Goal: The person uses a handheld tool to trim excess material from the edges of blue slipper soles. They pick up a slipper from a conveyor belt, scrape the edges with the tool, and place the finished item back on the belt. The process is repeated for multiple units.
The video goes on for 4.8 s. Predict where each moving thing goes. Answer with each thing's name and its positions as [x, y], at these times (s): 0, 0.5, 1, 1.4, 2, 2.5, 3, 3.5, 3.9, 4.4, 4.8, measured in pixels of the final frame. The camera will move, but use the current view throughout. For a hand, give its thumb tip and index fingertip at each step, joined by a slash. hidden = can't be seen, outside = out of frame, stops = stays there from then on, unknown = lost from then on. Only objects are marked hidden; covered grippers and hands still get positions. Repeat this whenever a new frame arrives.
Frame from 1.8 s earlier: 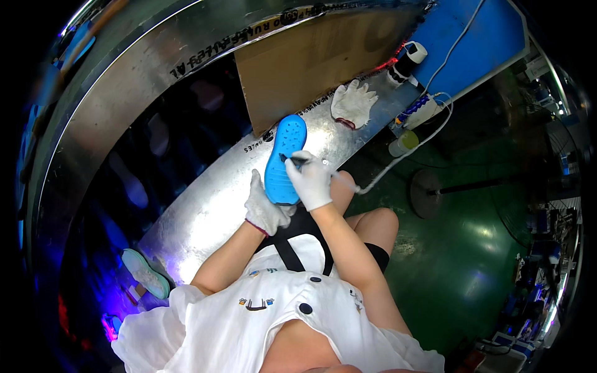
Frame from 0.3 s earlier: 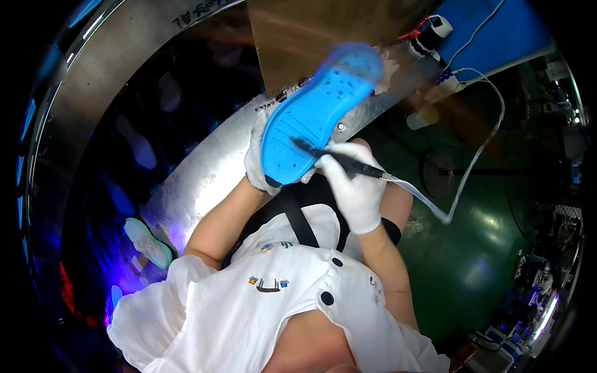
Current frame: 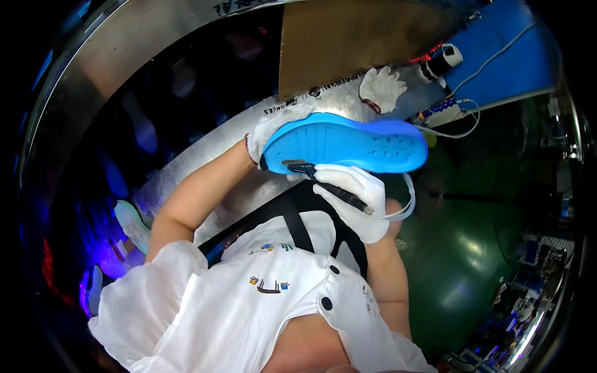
black brush tool with hose: [328, 186] [350, 182] [370, 180] [367, 213] [370, 192] [382, 169] [340, 139] [339, 156] [304, 194] [327, 175] [309, 207]
blue slipper sole: [343, 145] [349, 139] [345, 124] [333, 96] outside outside hidden hidden hidden hidden hidden
blue slipper sole: hidden hidden hidden hidden hidden [153, 16] [301, 134] [314, 138] [314, 124] [320, 114] [336, 148]
left hand: [306, 108]/[329, 118] [328, 96]/[340, 111] [318, 81]/[325, 99] [274, 46]/[317, 75] unknown
right hand: [315, 198]/[313, 185] [341, 194]/[339, 182] [360, 192]/[358, 179] [358, 213]/[360, 198] [350, 195]/[361, 183] [374, 170]/[381, 160] [335, 139]/[337, 140] [324, 160]/[327, 155] [300, 192]/[303, 184] [316, 187]/[318, 177] [308, 204]/[307, 190]

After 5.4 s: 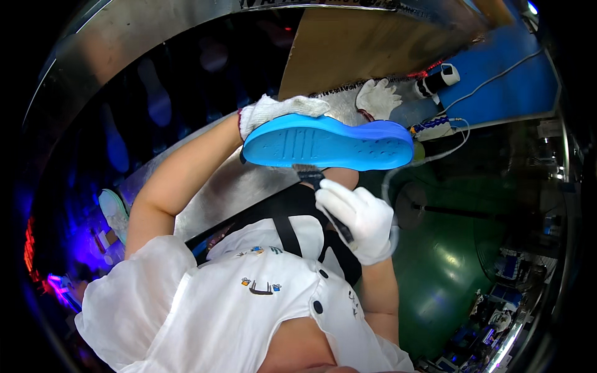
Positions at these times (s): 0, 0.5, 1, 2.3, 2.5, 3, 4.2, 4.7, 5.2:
black brush tool with hose: [326, 201] [361, 202] [392, 219] [335, 153] [306, 139] [291, 193] [303, 206] [324, 206] [343, 195]
blue slipper sole: [326, 145] [332, 126] outside hidden hidden hidden hidden hidden hidden
blue slipper sole: hidden hidden hidden [294, 140] [293, 132] [314, 136] [330, 152] [329, 159] [327, 142]
left hand: [315, 105]/[324, 113] [294, 90]/[335, 119] unknown
right hand: [332, 209]/[325, 194] [336, 193]/[344, 179] [374, 222]/[391, 209] [334, 150]/[334, 149] [300, 139]/[305, 138] [300, 183]/[304, 172] [297, 208]/[295, 197] [317, 205]/[312, 195] [334, 206]/[330, 192]

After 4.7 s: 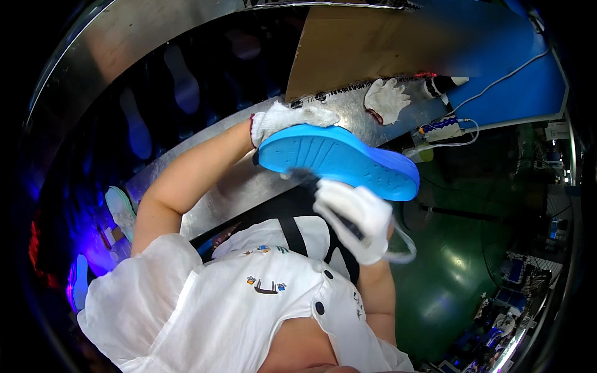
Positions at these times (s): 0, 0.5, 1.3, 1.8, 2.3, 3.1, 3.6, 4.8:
black brush tool with hose: [331, 207] [350, 196] [376, 206] [353, 203] [380, 186] [311, 179] [360, 168] [312, 204]
blue slipper sole: [338, 159] [336, 143] outside hidden hidden hidden hidden hidden
blue slipper sole: hidden hidden hidden hidden [194, 43] [307, 138] [324, 143] [345, 170]
left hand: [321, 124]/[333, 125] [318, 96]/[326, 101] outside unknown
right hand: [324, 206]/[319, 196] [341, 207]/[337, 193] [347, 211]/[366, 200] [340, 205]/[350, 191] [375, 185]/[379, 175] [309, 173]/[314, 169] [339, 177]/[342, 164] [314, 215]/[307, 202]

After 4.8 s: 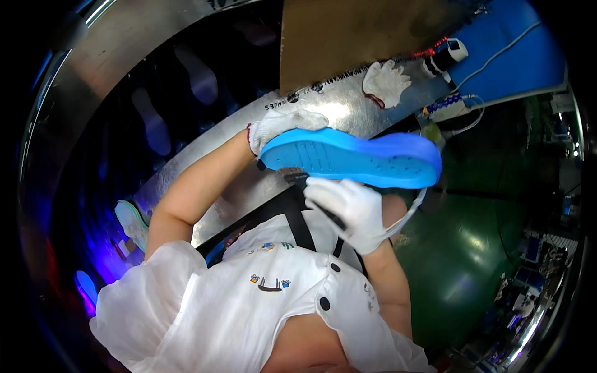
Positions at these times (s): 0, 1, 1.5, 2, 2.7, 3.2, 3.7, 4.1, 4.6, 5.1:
black brush tool with hose: [314, 199] [344, 194] [354, 209] [355, 200] [383, 171] [332, 126] [346, 141] [310, 182] [339, 163] [314, 204]
blue slipper sole: [349, 159] [335, 132] [325, 117] hidden hidden hidden hidden hidden hidden hidden
blue slipper sole: hidden hidden hidden hidden [171, 47] [300, 131] [319, 134] [323, 128] [312, 113] [336, 139]
left hand: [316, 110]/[334, 122] [290, 117]/[307, 103] [288, 90]/[302, 105] unknown
right hand: [318, 210]/[309, 197] [352, 201]/[345, 189] [357, 207]/[354, 192] [342, 205]/[356, 191] [375, 169]/[379, 160] [324, 125]/[327, 126] [327, 153]/[330, 147] [309, 176]/[309, 166] [312, 172]/[322, 163] [315, 208]/[304, 196]

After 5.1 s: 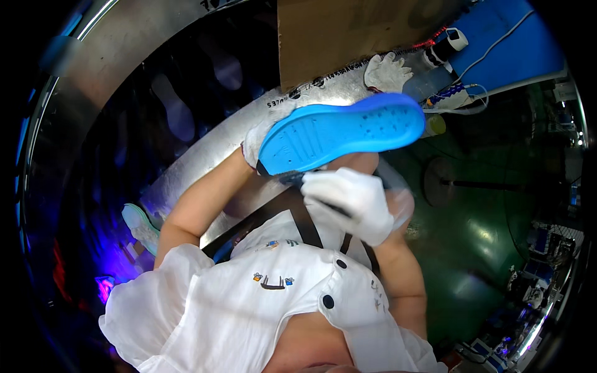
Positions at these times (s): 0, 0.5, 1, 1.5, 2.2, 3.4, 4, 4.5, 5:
black brush tool with hose: [319, 200] [344, 201] [355, 182] [382, 167] [376, 179] [328, 131] [345, 165] [301, 202] [313, 196]
blue slipper sole: [340, 133] [339, 139] [334, 129] [319, 106] hidden hidden hidden hidden hidden
blue slipper sole: hidden hidden hidden hidden hidden [311, 126] [323, 120] [317, 110] [333, 114]
left hand: [287, 95]/[335, 118] [308, 106]/[323, 99] [292, 89]/[304, 94] [282, 78]/[286, 95] unknown
right hand: [320, 203]/[309, 191] [326, 203]/[320, 191] [347, 197]/[336, 183] [367, 180]/[370, 170] [360, 184]/[369, 170] [320, 131]/[327, 129] [324, 167]/[330, 156] [306, 187]/[311, 178] [315, 194]/[313, 183]

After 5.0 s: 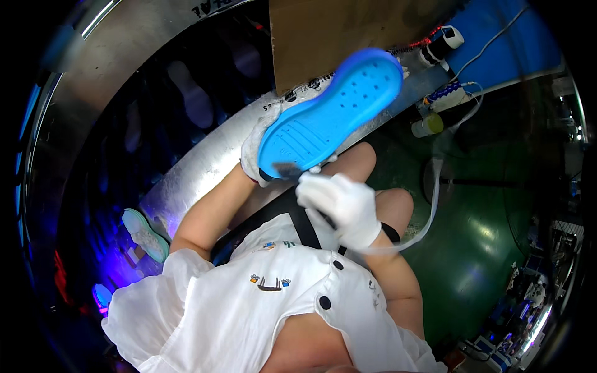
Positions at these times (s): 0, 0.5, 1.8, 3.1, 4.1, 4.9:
black brush tool with hose: [310, 198] [326, 210] [317, 180] [365, 167] [311, 180] [295, 203]
blue slipper sole: [329, 115] [340, 148] [318, 100] hidden hidden hidden
blue slipper sole: hidden hidden hidden hidden [299, 131] [309, 111]
left hand: [273, 97]/[318, 101] [309, 108]/[325, 116] [266, 108]/[315, 99] unknown
right hand: [312, 196]/[310, 185] [322, 208]/[317, 192] [317, 181]/[316, 169] [359, 167]/[360, 155] [304, 181]/[308, 174] [301, 191]/[303, 182]

